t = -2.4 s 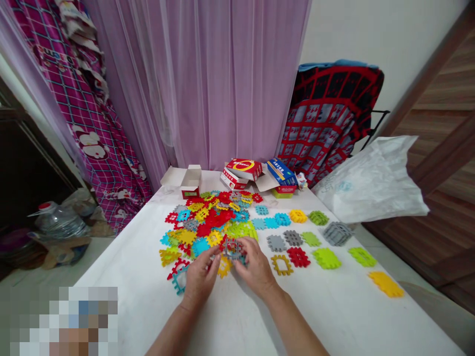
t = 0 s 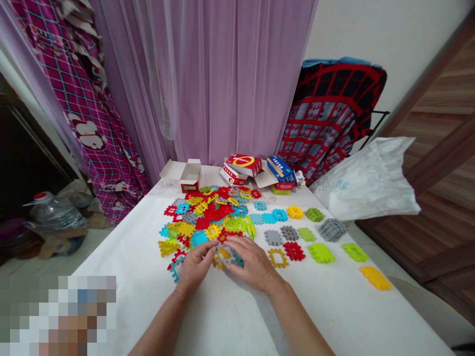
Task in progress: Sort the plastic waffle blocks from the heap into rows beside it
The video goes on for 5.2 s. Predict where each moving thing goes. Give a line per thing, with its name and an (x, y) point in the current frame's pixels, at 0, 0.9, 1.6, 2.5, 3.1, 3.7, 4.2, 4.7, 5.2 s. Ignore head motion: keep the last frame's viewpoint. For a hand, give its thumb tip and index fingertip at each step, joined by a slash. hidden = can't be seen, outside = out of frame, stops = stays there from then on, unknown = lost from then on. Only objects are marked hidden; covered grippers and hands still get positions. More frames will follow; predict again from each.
gray open-frame waffle block: (225, 256) (227, 255) (229, 258) (281, 235) (279, 236) (276, 236) (275, 236) (272, 233) (272, 232)
right hand: (229, 265)/(222, 243) (231, 264)/(228, 235) (230, 268)/(228, 245) (277, 245)/(275, 230) (276, 246)/(273, 230) (278, 248)/(271, 231) (278, 248)/(271, 231) (277, 244)/(269, 230) (277, 244)/(269, 229)

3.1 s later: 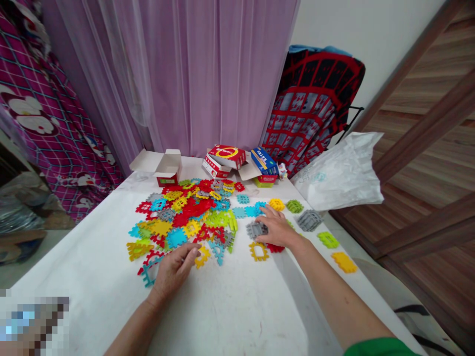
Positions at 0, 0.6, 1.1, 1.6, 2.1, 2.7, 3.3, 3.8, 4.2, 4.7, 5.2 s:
right hand: (257, 240)/(255, 224) (259, 241)/(253, 225) (259, 241)/(253, 224) (259, 237)/(251, 223) (258, 237)/(251, 222) (263, 227)/(255, 210) (276, 216)/(269, 215) (270, 230)/(265, 228) stops

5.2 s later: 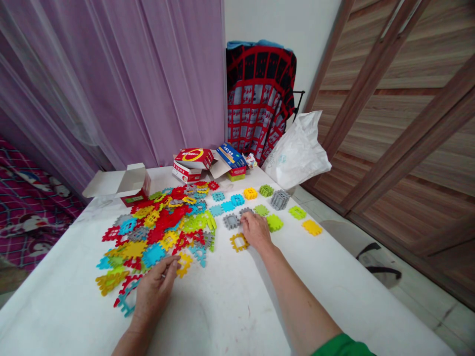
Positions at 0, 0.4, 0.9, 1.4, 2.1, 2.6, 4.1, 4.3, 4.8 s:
gray lattice waffle block: (139, 234) (139, 234) (139, 234) (139, 234) (139, 234) (133, 238) (204, 244) stops
left hand: (176, 264)/(178, 259) (176, 263)/(178, 259) (176, 265)/(180, 260) (170, 270)/(175, 264) (132, 246)/(123, 238) (130, 240)/(130, 238) (159, 250)/(164, 249) stops
right hand: (245, 221)/(241, 221) (246, 221)/(242, 220) (227, 226)/(221, 226) (204, 262)/(195, 264) (209, 262)/(200, 266) (209, 262)/(200, 266) (216, 248)/(209, 240) (218, 250)/(203, 238) (206, 250)/(210, 237)

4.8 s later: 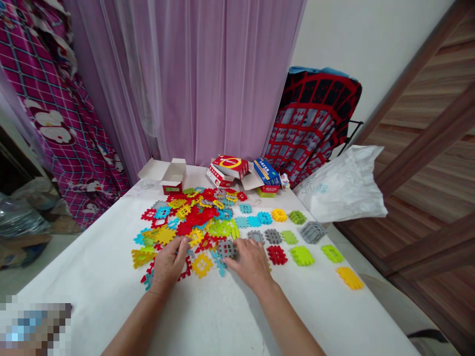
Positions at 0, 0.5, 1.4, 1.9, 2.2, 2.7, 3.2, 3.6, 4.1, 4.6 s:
gray lattice waffle block: (227, 249) (228, 251) (228, 249) (261, 233) (261, 234) (260, 236) (260, 236) stops
right hand: (227, 258)/(232, 246) (235, 262)/(230, 244) (228, 262)/(225, 243) (262, 240)/(257, 223) (263, 244)/(257, 227) (260, 246)/(255, 229) (260, 247)/(254, 230) (259, 247)/(253, 230) (259, 247)/(253, 230) (275, 234)/(268, 235)

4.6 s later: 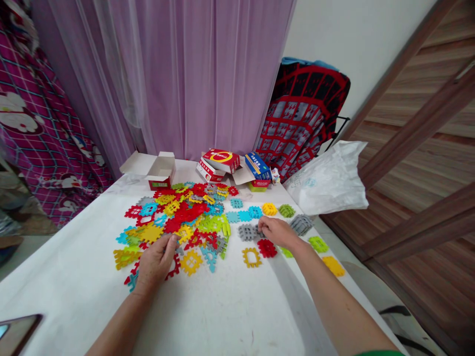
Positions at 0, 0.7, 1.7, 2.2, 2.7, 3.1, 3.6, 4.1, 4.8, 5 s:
red roof-shaped block: (186, 215) (186, 215) (186, 215) (186, 214) (144, 207) (114, 224) stops
small solid red waffle block: hidden hidden hidden hidden (171, 226) (171, 226) (173, 224) (192, 235) (213, 250) (214, 251)
left hand: (176, 238)/(178, 242) (176, 238)/(178, 242) (165, 232)/(172, 235) (172, 225)/(175, 220) (139, 219)/(141, 220) (152, 228)/(153, 226) (175, 228)/(170, 229) (181, 232)/(180, 238) (208, 251)/(202, 259) (209, 254)/(203, 261)
right hand: (265, 228)/(258, 229) (261, 229)/(255, 231) (212, 270)/(202, 273) (214, 268)/(205, 269) (215, 267)/(206, 268) (215, 267)/(206, 268) (215, 267)/(205, 267) (216, 260)/(210, 256) (211, 262)/(216, 239) (213, 263)/(217, 241)

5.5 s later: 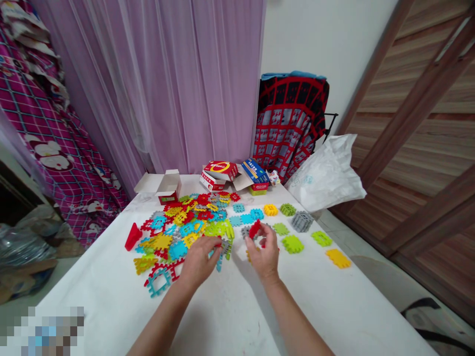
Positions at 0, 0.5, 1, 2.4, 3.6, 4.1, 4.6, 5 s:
small solid red waffle block: (255, 229) (274, 212) (252, 200) (249, 206) stops
red slotted waffle block: (204, 215) (204, 215) (204, 215) (204, 215) (208, 223) (213, 249) (211, 246) (212, 250)
left hand: (219, 249)/(222, 244) (228, 246)/(233, 240) (221, 243)/(223, 239) (210, 239)/(214, 239) (186, 246)/(189, 239) (209, 248)/(208, 250) (210, 250)/(206, 257) (206, 248)/(206, 254)
right hand: (247, 238)/(257, 226) (268, 216)/(276, 209) (254, 207)/(253, 199) (235, 221)/(229, 221) (214, 222)/(212, 222) (217, 239)/(219, 237) (217, 245)/(219, 250) (217, 250)/(218, 247)

